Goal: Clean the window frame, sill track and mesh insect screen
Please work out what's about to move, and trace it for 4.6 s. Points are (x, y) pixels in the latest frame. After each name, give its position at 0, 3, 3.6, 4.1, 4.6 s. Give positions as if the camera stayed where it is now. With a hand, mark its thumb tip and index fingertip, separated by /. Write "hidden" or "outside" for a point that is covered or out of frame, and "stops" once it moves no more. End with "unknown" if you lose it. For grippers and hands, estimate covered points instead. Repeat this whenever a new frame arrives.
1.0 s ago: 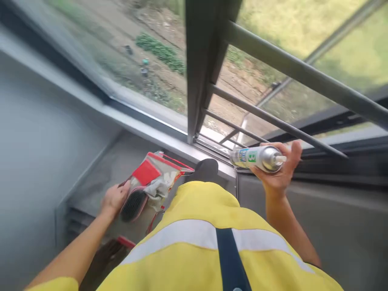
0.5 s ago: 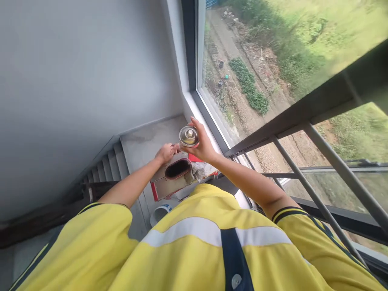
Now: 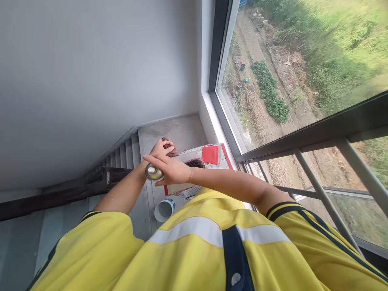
pink scrub brush with black bristles: (195, 164) outside hidden hidden hidden
left hand: (171, 147)/(171, 145) outside unknown
right hand: (154, 185)/(141, 159) outside unknown

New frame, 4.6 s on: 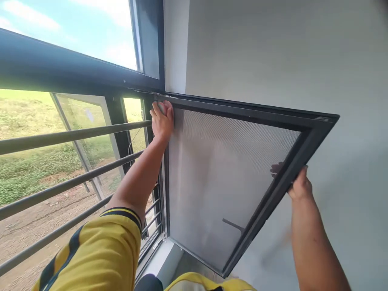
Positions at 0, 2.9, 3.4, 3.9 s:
pink scrub brush with black bristles: (165, 108) (196, 131) (171, 128) (293, 177)
dark-framed mesh insect screen: (224, 182) hidden hidden (215, 183)
left hand: (169, 108)/(154, 102) (202, 137)/(190, 125) (176, 130)/(163, 124) (299, 185)/(283, 163)

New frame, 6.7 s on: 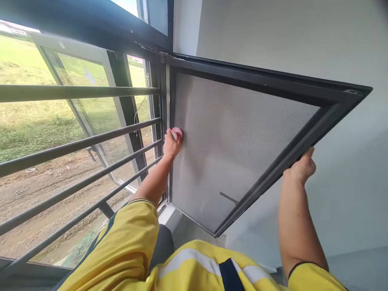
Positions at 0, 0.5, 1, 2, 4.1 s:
pink scrub brush with black bristles: (176, 134) (223, 158) (198, 152) (282, 135) (173, 158)
dark-framed mesh insect screen: (230, 150) (224, 144) (223, 144) (222, 144) (228, 163)
left hand: (181, 138)/(171, 130) (227, 163)/(218, 154) (203, 155)/(195, 147) (287, 149)/(273, 130) (175, 156)/(168, 150)

